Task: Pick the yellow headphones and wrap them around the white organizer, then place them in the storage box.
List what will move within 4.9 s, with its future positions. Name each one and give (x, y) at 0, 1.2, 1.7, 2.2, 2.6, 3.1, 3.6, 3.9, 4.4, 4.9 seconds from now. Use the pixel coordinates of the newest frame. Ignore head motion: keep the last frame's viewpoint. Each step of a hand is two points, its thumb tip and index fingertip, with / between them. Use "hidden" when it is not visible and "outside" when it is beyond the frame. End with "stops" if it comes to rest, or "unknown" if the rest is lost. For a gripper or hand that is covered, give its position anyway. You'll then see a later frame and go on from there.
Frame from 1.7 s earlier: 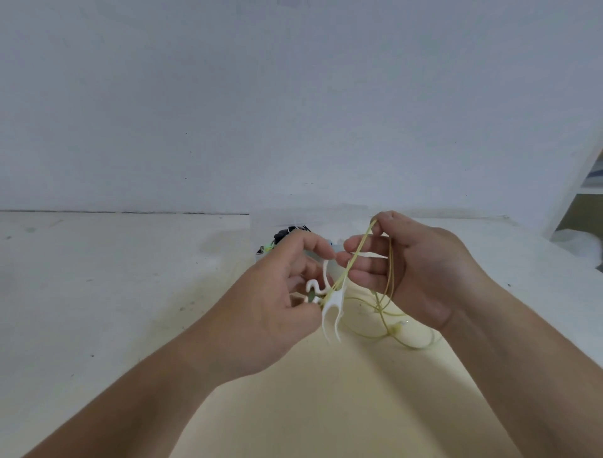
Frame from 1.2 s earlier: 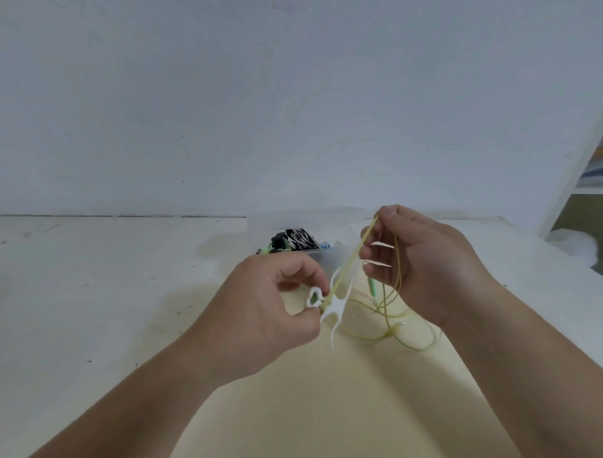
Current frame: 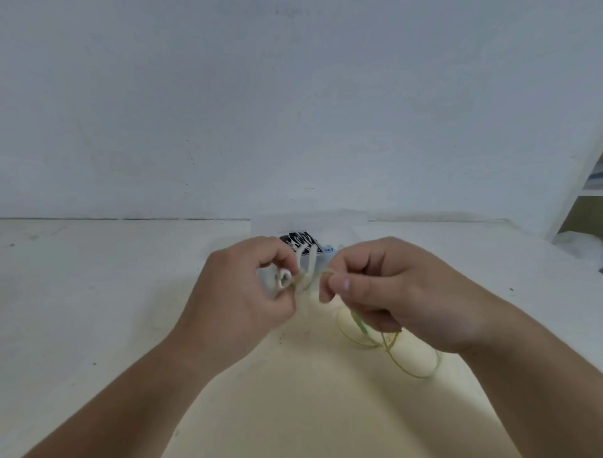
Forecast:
yellow wired earphones: (363, 326) (349, 310) (297, 267) (326, 299) (305, 266) (325, 278) (344, 303) (326, 276) (290, 257) (297, 264)
white cable organizer: (301, 274) (321, 301) (291, 264) (313, 296) (300, 263) (298, 275) (322, 307) (318, 271) (281, 250) (290, 266)
left hand: (292, 287)/(298, 278) (314, 306)/(319, 295) (289, 273)/(286, 259) (302, 300)/(312, 292) (301, 275)/(293, 259) (284, 288)/(295, 278) (316, 310)/(322, 298) (314, 286)/(312, 267) (276, 256)/(273, 245) (283, 275)/(285, 268)
right hand: (332, 283)/(330, 309) (348, 245)/(350, 269) (304, 309)/(312, 341) (338, 256)/(338, 269) (310, 296)/(306, 321) (319, 283)/(324, 297) (337, 252)/(339, 260) (332, 271)/(338, 295) (303, 291)/(302, 317) (335, 258)/(349, 292)

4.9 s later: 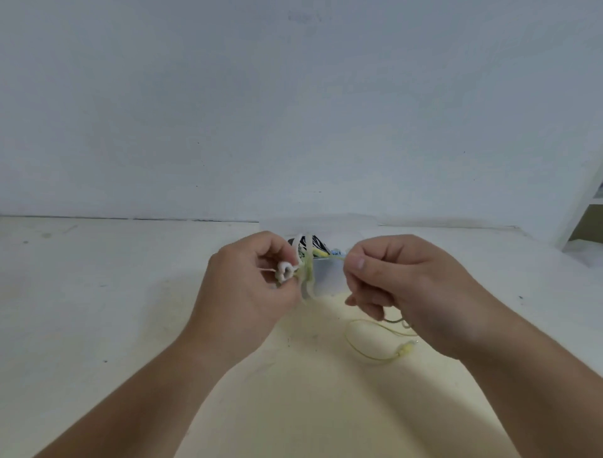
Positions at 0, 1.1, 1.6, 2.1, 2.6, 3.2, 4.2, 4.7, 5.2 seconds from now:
yellow wired earphones: (309, 267) (323, 279) (323, 301) (344, 306) (317, 271) (312, 272) (342, 317) (312, 261) (309, 267)
white cable organizer: (301, 269) (316, 270) (317, 290) (338, 294) (310, 264) (305, 266) (335, 307) (306, 257) (303, 264)
left hand: (293, 278)/(297, 270) (315, 284)/(314, 268) (305, 294)/(321, 284) (336, 305)/(338, 290) (310, 274)/(306, 261) (301, 274)/(301, 264) (324, 312)/(339, 303) (311, 268)/(299, 254) (306, 275)/(300, 258)
right hand: (347, 262)/(361, 297) (330, 332)/(365, 348) (340, 287)/(359, 320) (359, 256)/(358, 283) (316, 308)/(324, 343) (318, 308)/(317, 342) (369, 243)/(364, 268) (317, 301)/(312, 333) (326, 298)/(340, 337)

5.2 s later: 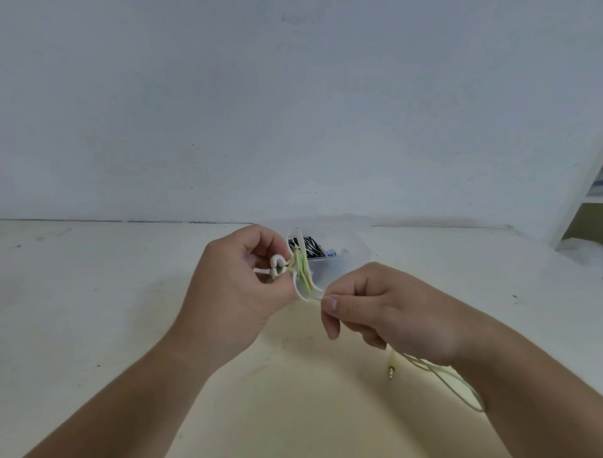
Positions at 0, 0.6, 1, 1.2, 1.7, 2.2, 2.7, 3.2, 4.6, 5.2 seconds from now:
yellow wired earphones: (302, 268) (315, 289) (334, 307) (327, 284) (302, 269) (310, 282) (334, 297) (297, 266) (330, 311) (294, 259)
white cable organizer: (297, 265) (308, 282) (327, 302) (321, 280) (295, 265) (304, 280) (328, 292) (291, 263) (324, 306) (290, 258)
left hand: (299, 276)/(293, 259) (297, 288)/(309, 278) (315, 308)/(327, 295) (323, 292)/(316, 272) (292, 275)/(288, 264) (288, 289)/(303, 278) (327, 301)/(325, 287) (290, 272)/(285, 263) (317, 310)/(325, 300) (295, 271)/(283, 256)
right hand: (319, 299)/(333, 339) (324, 288)/(335, 322) (355, 252)/(354, 270) (330, 276)/(335, 305) (311, 305)/(305, 335) (338, 270)/(341, 293) (336, 267)/(340, 298) (308, 303)/(311, 337) (344, 251)/(351, 270) (314, 292)/(307, 321)

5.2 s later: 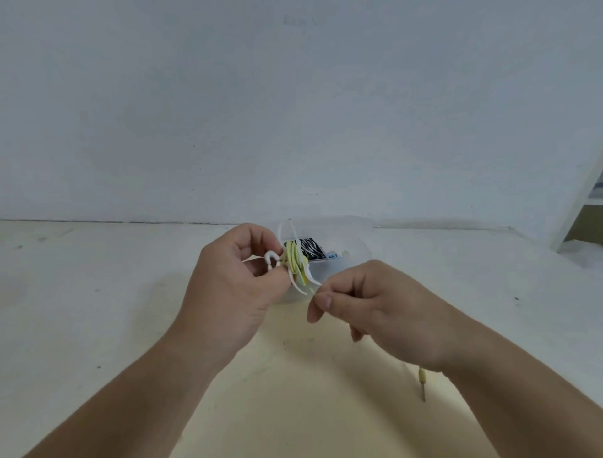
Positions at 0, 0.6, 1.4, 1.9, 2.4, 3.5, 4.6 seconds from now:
yellow wired earphones: (296, 261) (305, 271) (333, 308) (323, 298) (312, 275) (319, 304) (303, 273)
white cable organizer: (291, 260) (298, 268) (327, 305) (318, 294) (306, 272) (313, 299) (298, 268)
left hand: (296, 272)/(284, 257) (299, 280)/(294, 267) (320, 313)/(327, 301) (309, 301)/(318, 287) (306, 281)/(303, 267) (300, 302)/(317, 288) (293, 280)/(293, 268)
right hand: (315, 294)/(309, 322) (299, 313)/(298, 343) (345, 253)/(343, 268) (353, 249)/(350, 266) (312, 302)/(311, 331) (346, 248)/(344, 276) (316, 308)/(311, 340)

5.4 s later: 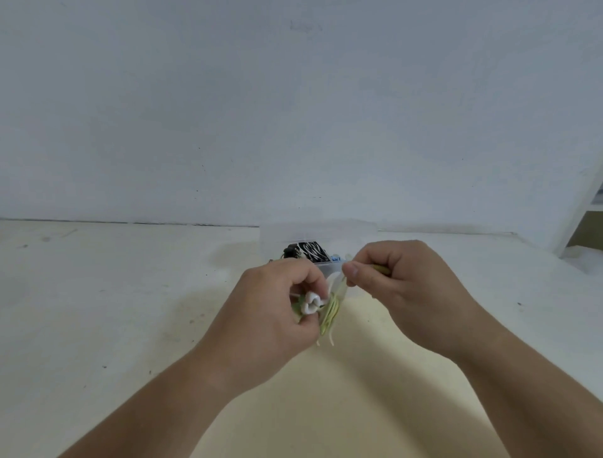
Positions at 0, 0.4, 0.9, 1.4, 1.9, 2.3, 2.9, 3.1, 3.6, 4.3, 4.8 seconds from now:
yellow wired earphones: (329, 314) (342, 315) (317, 272) (309, 265) (307, 292) (317, 286) (317, 283) (311, 281) (323, 281) (315, 276) (317, 275)
white cable organizer: (323, 306) (338, 309) (311, 270) (312, 272) (314, 279) (319, 271) (312, 273) (315, 275) (317, 271) stops
left hand: (310, 311)/(327, 299) (321, 314)/(337, 305) (311, 279)/(302, 266) (314, 273)/(295, 270) (316, 265)/(302, 286) (314, 264)/(303, 284) (312, 282)/(305, 276) (319, 288)/(310, 274) (315, 281)/(316, 270) (316, 276)/(315, 264) (313, 272)/(311, 267)
right hand: (343, 264)/(357, 292) (345, 269)/(355, 305) (312, 286)/(305, 311) (317, 294)/(305, 315) (304, 299)/(312, 330) (307, 293)/(330, 322) (323, 293)/(327, 319) (325, 285)/(338, 315) (340, 262)/(337, 298) (319, 276)/(327, 308) (313, 291)/(324, 319)

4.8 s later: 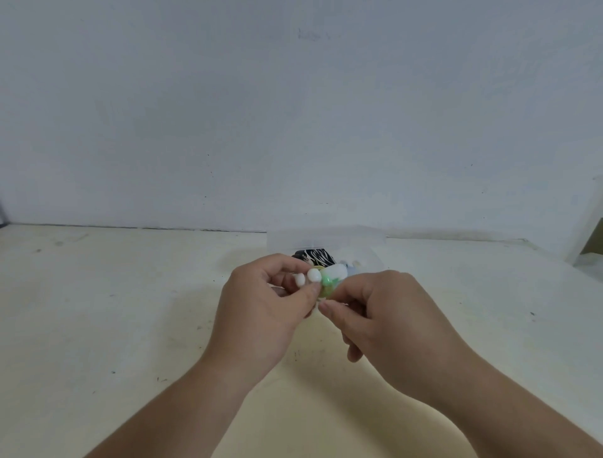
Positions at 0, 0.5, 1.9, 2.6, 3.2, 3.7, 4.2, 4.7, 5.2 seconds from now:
yellow wired earphones: (326, 283) (331, 293) (352, 320) (341, 313) (330, 277) (326, 284) (329, 284) (327, 300) (331, 300)
white cable organizer: (321, 277) (322, 287) (344, 307) (335, 301) (323, 278) (322, 283) (324, 283) (325, 298) (329, 296)
left hand: (321, 280)/(320, 275) (325, 288)/(343, 278) (342, 307)/(344, 312) (332, 305)/(339, 293) (327, 290)/(331, 266) (325, 294)/(321, 274) (326, 293)/(331, 247) (317, 304)/(340, 273) (319, 307)/(344, 282)
right hand: (321, 299)/(332, 328) (328, 276)/(355, 315) (335, 272)/(345, 311) (340, 290)/(323, 295) (339, 276)/(318, 264) (333, 279)/(310, 272) (333, 279)/(325, 280) (336, 292)/(320, 295) (340, 299)/(322, 295)

